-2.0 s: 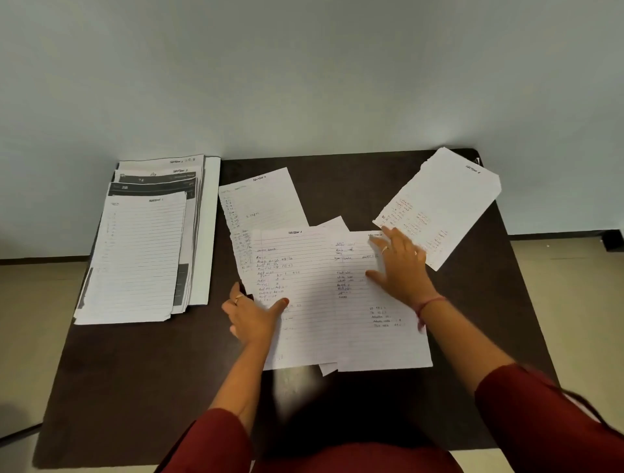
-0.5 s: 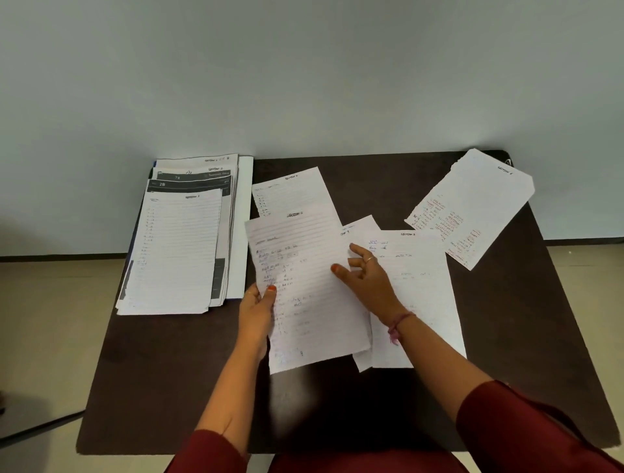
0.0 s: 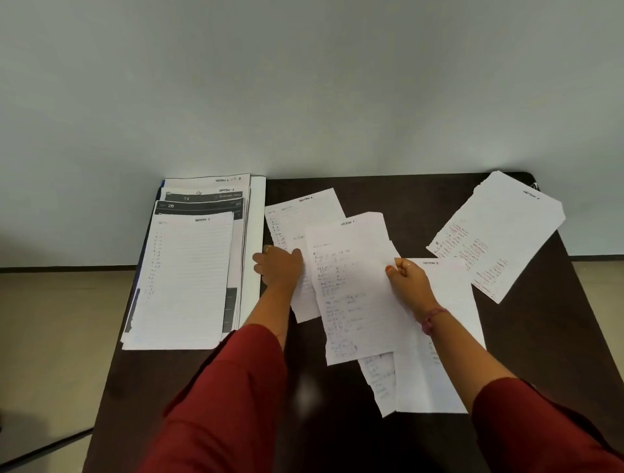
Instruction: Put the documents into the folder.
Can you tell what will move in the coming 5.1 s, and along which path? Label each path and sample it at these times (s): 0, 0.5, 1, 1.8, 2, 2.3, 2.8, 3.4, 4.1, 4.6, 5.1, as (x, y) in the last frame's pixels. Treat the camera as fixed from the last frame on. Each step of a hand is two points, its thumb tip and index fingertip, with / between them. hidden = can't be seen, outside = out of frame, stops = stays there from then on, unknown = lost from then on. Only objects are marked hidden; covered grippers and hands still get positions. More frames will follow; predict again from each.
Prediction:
lined sheet with dense blue handwriting: (357, 287) (353, 287) (353, 284) (445, 386) (450, 401) (445, 392) (439, 381) (438, 364) (456, 356) (443, 338) (450, 342)
lined sheet with sparse handwriting: (297, 229) (304, 225) (297, 196) (409, 281) (421, 299) (416, 300) (419, 300) hidden hidden hidden hidden
lined sheet with short notes: (437, 341) (437, 341) (437, 341) (437, 341) (437, 341) (437, 341) (437, 341) (450, 273) (443, 269) hidden hidden
left hand: (297, 251)/(269, 251) (292, 239)/(289, 239) (267, 197)/(267, 187) (375, 336)/(383, 326) (382, 352)/(391, 346) (407, 355)/(376, 342) (393, 367)/(400, 355) (404, 359)/(397, 346) (402, 343)/(387, 332) (409, 330)/(384, 319) (412, 327)/(415, 324)
right hand: (389, 265)/(386, 265) (386, 262)/(385, 264) (394, 259)/(384, 258) (476, 345)/(475, 347) (478, 363)/(474, 364) (467, 359)/(470, 361) (457, 340)/(467, 331) (462, 338)/(460, 332) (480, 334)/(478, 337) (467, 315)/(467, 316) (465, 318)/(468, 314)

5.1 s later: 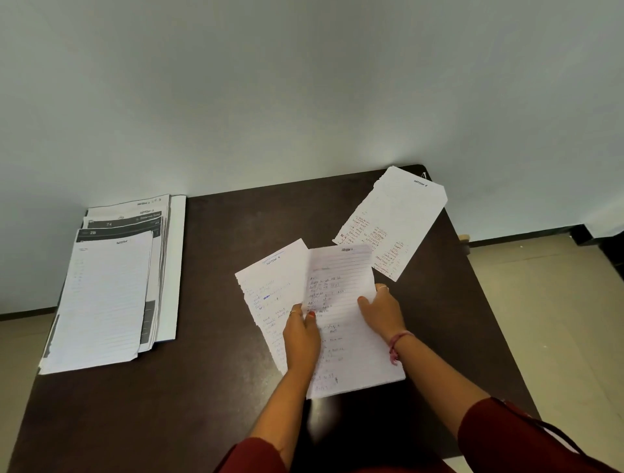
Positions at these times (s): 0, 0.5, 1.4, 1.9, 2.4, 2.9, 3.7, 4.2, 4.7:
lined sheet with dense blue handwriting: (348, 320) (296, 340) (297, 315) (296, 316) (287, 318) (283, 325) (334, 305) (336, 308) (320, 318)
sheet with red handwriting: (392, 221) (392, 221) (392, 221) (392, 221) (392, 217) (340, 272) hidden hidden hidden
left hand: (310, 311)/(314, 308) (264, 346)/(268, 343) (277, 323)/(244, 321) (275, 318)/(270, 318) (259, 326)/(257, 327) (258, 334)/(257, 326) (299, 300)/(295, 299) (308, 307)/(284, 305) (291, 316)/(284, 311)
right hand: (362, 296)/(368, 294) (337, 328)/(339, 321) (331, 304)/(338, 298) (326, 307)/(335, 292) (358, 273)/(372, 247) (360, 355)/(350, 337) (364, 308)/(378, 286) (363, 308)/(372, 286) (344, 323)/(353, 310)

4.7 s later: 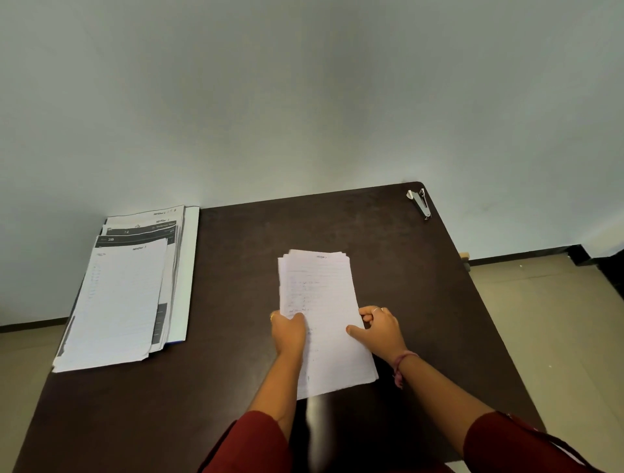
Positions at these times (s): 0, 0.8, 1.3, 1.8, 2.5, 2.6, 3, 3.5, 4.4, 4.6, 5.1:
lined sheet with dense blue handwriting: (325, 322) (258, 291) (238, 306) (246, 326) (187, 328) (168, 339) (107, 329) (110, 310) (115, 319) (120, 320) (171, 331)
blue-edged folder with piled papers: (130, 287) (130, 287) (130, 287) (130, 287) (130, 287) (130, 287) (130, 287) (130, 287) (137, 285) (140, 286) (189, 292)
left hand: (298, 319)/(291, 315) (226, 302)/(217, 291) (203, 309)/(188, 296) (199, 307)/(203, 303) (147, 333)/(150, 331) (126, 346)/(131, 343) (61, 332)/(62, 331) (72, 315)/(70, 319) (93, 303)/(86, 311) (95, 299)/(99, 306) (137, 307)/(141, 315)
right hand: (348, 327)/(356, 316) (282, 305)/(288, 289) (267, 305)/(271, 286) (253, 311)/(269, 302) (225, 315)/(210, 317) (204, 323)/(192, 328) (141, 311)/(146, 302) (137, 298)/(146, 289) (142, 288)/(186, 276) (140, 286)/(184, 274) (199, 297)/(226, 282)

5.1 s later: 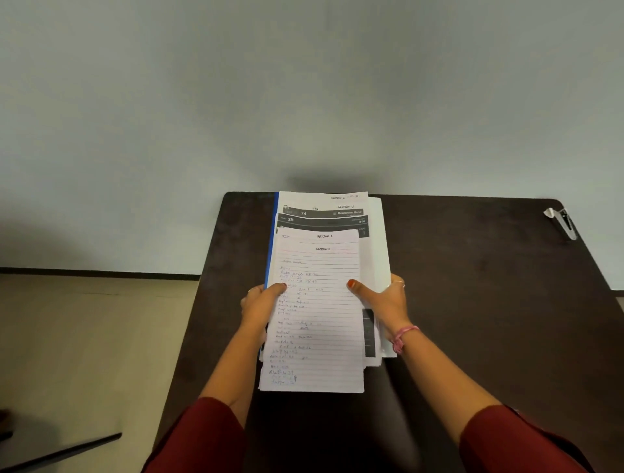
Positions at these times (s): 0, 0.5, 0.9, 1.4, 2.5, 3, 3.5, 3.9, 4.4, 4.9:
lined sheet with dense blue handwriting: (316, 314) (427, 356) (450, 378) (452, 379) (450, 380) (441, 381) (418, 377) (415, 387) (418, 392) (426, 402)
blue-edged folder with piled papers: (327, 277) (432, 312) (451, 331) (449, 328) (442, 323) stops
left hand: (286, 285)/(280, 292) (395, 325)/(384, 328) (414, 346)/(394, 348) (413, 345)/(384, 332) (411, 345)/(394, 310) (399, 335)/(394, 326) (376, 338)/(378, 334) (371, 347)/(373, 338) (378, 352)/(365, 340) (376, 343)/(389, 341)
right hand: (348, 285)/(372, 275) (461, 324)/(483, 311) (486, 344)/(496, 332) (490, 337)/(522, 323) (452, 323)/(454, 298) (463, 335)/(469, 321) (454, 316)/(455, 306) (440, 323)/(446, 319) (449, 331)/(450, 327) (459, 331)/(446, 333)

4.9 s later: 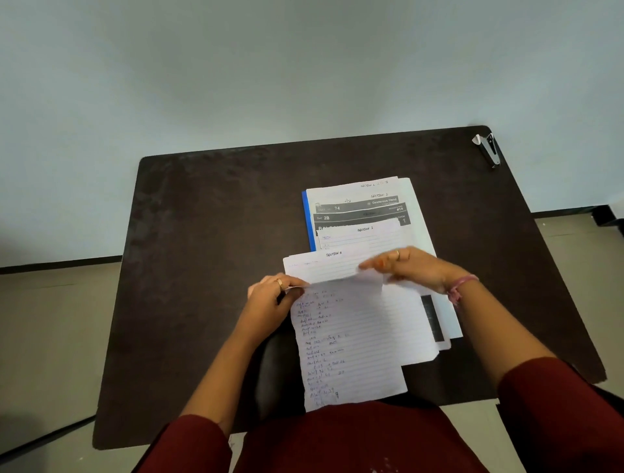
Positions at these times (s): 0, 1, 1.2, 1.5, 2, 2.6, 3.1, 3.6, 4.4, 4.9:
left hand: (300, 290)/(310, 286) (292, 304)/(301, 297) (284, 305)/(299, 294) (281, 306)/(289, 302) (287, 308)/(298, 300) (295, 309)/(290, 302) (291, 310)/(296, 306) (288, 310)/(293, 304) (291, 298)/(293, 292) (295, 297)/(299, 297)
right hand: (375, 266)/(365, 271) (360, 277)/(356, 274) (363, 281)/(357, 285) (355, 254)/(354, 242) (361, 257)/(355, 250) (354, 253)/(349, 239) (356, 249)/(353, 248) (357, 258)/(351, 266) (349, 258)/(347, 258) (363, 260)/(363, 269)

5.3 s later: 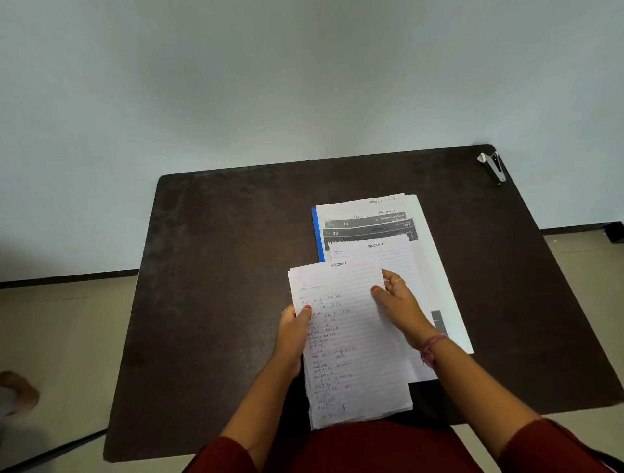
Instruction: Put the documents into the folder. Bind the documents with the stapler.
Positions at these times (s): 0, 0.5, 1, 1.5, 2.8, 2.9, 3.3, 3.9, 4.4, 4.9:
lined sheet with dense blue handwriting: (349, 339) (355, 333) (377, 340) (418, 325) (409, 322) (410, 321) (412, 323) (416, 322) (416, 324) (360, 332)
small silver stapler: (492, 167) (492, 167) (492, 167) (492, 167) (498, 162) (496, 163) (488, 182) (493, 245) (493, 240) (435, 234)
left hand: (309, 307)/(314, 304) (313, 300)/(319, 297) (335, 296)/(338, 291) (375, 284)/(374, 275) (372, 289)/(373, 284) (372, 289)/(372, 284) (373, 290)/(374, 284) (377, 281)/(376, 279) (374, 283)/(375, 275) (321, 288)/(321, 281)
right hand: (373, 286)/(376, 269) (379, 309)/(380, 290) (402, 315)/(394, 301) (442, 303)/(444, 285) (490, 195)/(487, 173) (490, 195)/(488, 177) (484, 213)/(483, 199) (487, 271)/(497, 264) (494, 248)/(491, 246) (448, 239)/(439, 232)

